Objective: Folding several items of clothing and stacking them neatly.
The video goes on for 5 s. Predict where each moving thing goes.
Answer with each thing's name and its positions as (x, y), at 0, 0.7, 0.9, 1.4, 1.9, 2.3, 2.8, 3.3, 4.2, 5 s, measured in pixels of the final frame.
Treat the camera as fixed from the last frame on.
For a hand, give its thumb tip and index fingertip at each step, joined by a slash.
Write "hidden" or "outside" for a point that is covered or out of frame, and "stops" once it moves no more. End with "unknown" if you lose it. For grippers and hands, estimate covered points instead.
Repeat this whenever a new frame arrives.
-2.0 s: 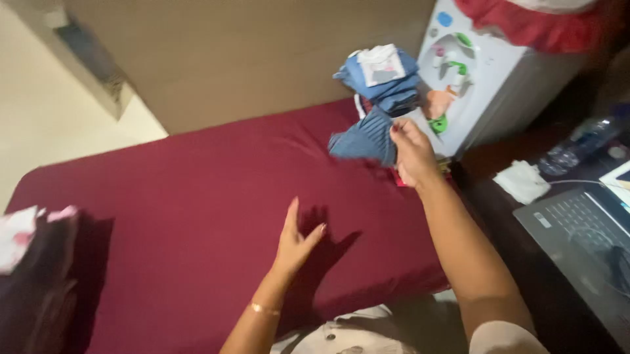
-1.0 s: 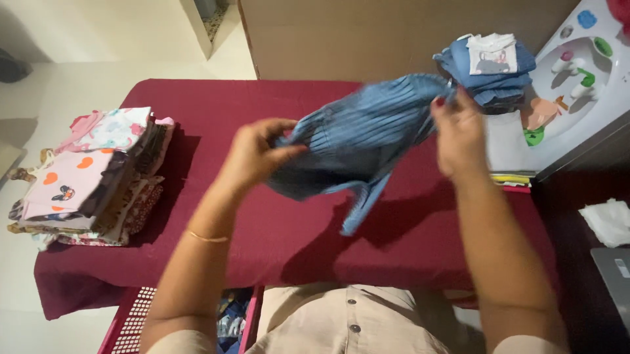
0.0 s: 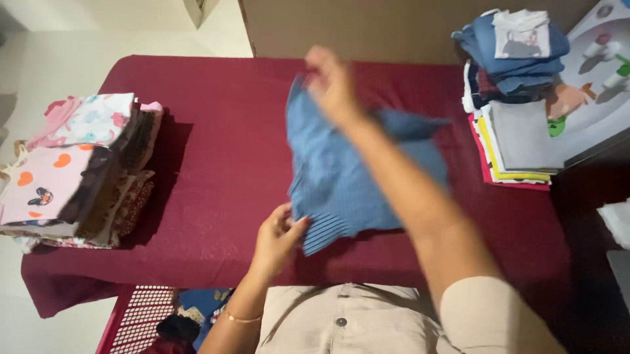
blue striped child's T-shirt: (356, 175) (351, 189) (352, 195) (347, 168) (345, 163) (345, 161) (348, 173) stops
left hand: (306, 220)/(304, 208) (266, 182)/(261, 183) (289, 144)/(275, 145) (281, 106)/(276, 92) (284, 201)/(255, 178) (279, 208)/(261, 188) (279, 222)/(264, 203) (336, 188)/(331, 169) (301, 201)/(283, 180) (323, 149)/(308, 131)
right hand: (311, 80)/(312, 53) (408, 143)/(410, 135) (393, 138)/(399, 132) (405, 112)/(411, 108) (413, 193)/(420, 189) (419, 194)/(425, 191) (425, 204)/(434, 199) (337, 191)/(337, 172) (407, 181)/(422, 162) (376, 145)/(389, 126)

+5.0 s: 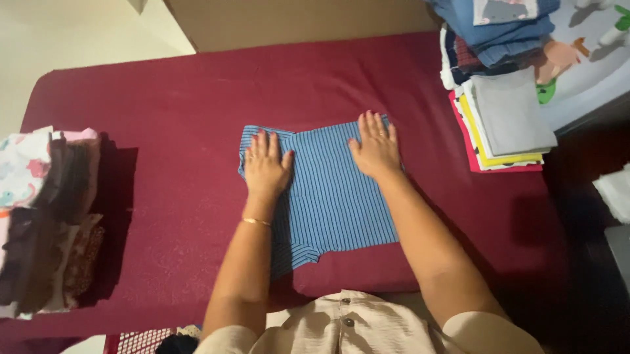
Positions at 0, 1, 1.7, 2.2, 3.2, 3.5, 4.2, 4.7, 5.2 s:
left hand: (291, 151)/(271, 132) (256, 133)/(247, 133) (257, 165)/(240, 146) (306, 210)/(287, 185) (278, 238)/(278, 229) (316, 217)/(304, 190) (284, 197)/(269, 173) (291, 159)/(268, 138) (233, 178)/(202, 163)
right hand: (351, 139)/(363, 113) (267, 191)/(256, 172) (348, 159)/(360, 130) (313, 213)/(309, 185) (380, 202)/(373, 189) (326, 210)/(324, 181) (349, 170)/(358, 150) (343, 144)/(361, 119) (387, 161)/(401, 138)

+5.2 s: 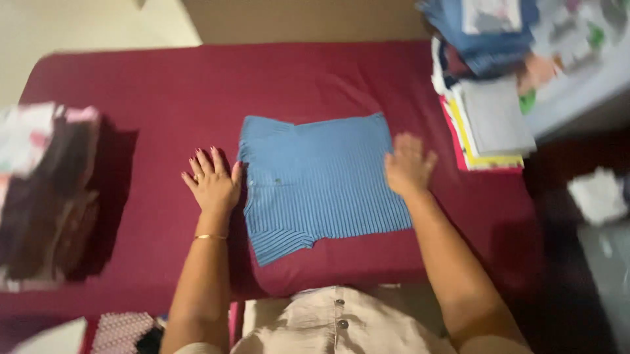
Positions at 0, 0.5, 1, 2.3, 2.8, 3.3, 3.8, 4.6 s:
left hand: (242, 163)/(212, 148) (298, 209)/(271, 184) (297, 207)/(273, 182) (302, 249)/(286, 218) (287, 245)/(286, 238) (292, 159)/(276, 138) (304, 227)/(292, 200) (267, 254)/(274, 246)
right hand: (387, 155)/(401, 135) (270, 167)/(260, 145) (267, 159)/(260, 135) (378, 186)/(392, 161) (268, 168)/(262, 146) (353, 143)/(362, 117) (328, 205)/(333, 174) (407, 221)/(404, 215)

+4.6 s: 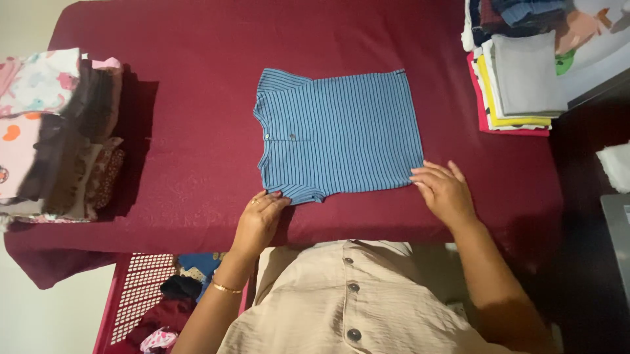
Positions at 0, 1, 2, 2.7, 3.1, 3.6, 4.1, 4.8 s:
blue striped child's T-shirt: (339, 135) (341, 147) (358, 148) (340, 139) stops
left hand: (278, 205)/(285, 198) (277, 99)/(255, 83) (270, 90)/(264, 90) (314, 179)/(310, 149) (321, 207)/(307, 176) (319, 116)/(301, 93) (268, 89)/(258, 86) (286, 130)/(277, 102)
right hand: (418, 184)/(415, 178) (369, 109)/(382, 81) (284, 124)/(274, 102) (305, 208)/(294, 183) (386, 166)/(402, 135) (351, 116)/(359, 90) (332, 133)/(332, 107) (294, 128)/(286, 103)

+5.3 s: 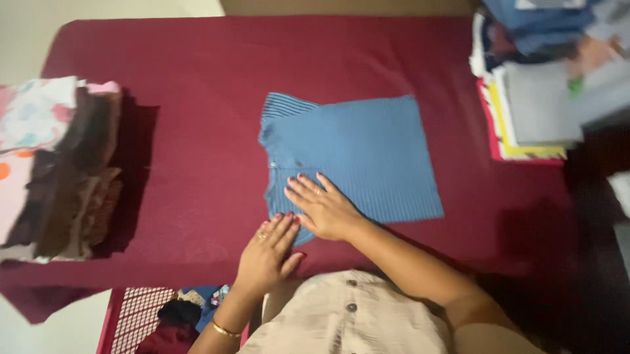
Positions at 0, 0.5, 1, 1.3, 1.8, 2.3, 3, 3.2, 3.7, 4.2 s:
left hand: (302, 256)/(295, 224) (327, 204)/(323, 183) (309, 223)/(282, 194) (332, 169)/(323, 142) (288, 113)/(271, 93) (278, 103)/(269, 101) (367, 181)/(372, 167) (402, 279)/(408, 249) (391, 317)/(400, 286) (315, 245)/(300, 212)
right hand: (301, 220)/(291, 190) (396, 190)/(409, 164) (383, 191)/(395, 164) (336, 174)/(333, 148) (374, 128)/(384, 101) (286, 135)/(279, 115) (360, 147)/(366, 119) (374, 161)/(379, 133) (299, 227)/(280, 203) (387, 196)/(395, 166)

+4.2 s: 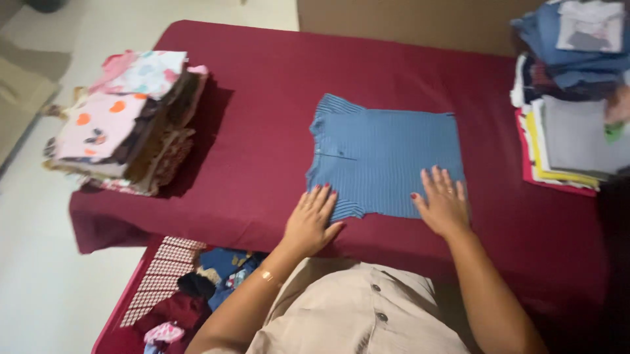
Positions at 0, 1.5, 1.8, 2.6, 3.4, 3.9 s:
blue striped child's T-shirt: (387, 162) (386, 130) (402, 138) stops
left hand: (340, 221)/(332, 190) (314, 139)/(308, 136) (327, 156)/(330, 141) (306, 177)/(316, 170) (356, 170)/(358, 151) (316, 150)/(303, 128)
right hand: (412, 194)/(423, 168) (441, 155)/(452, 144) (425, 160)/(432, 146) (444, 181)/(433, 166) (375, 178)/(371, 158) (411, 157)/(424, 134)

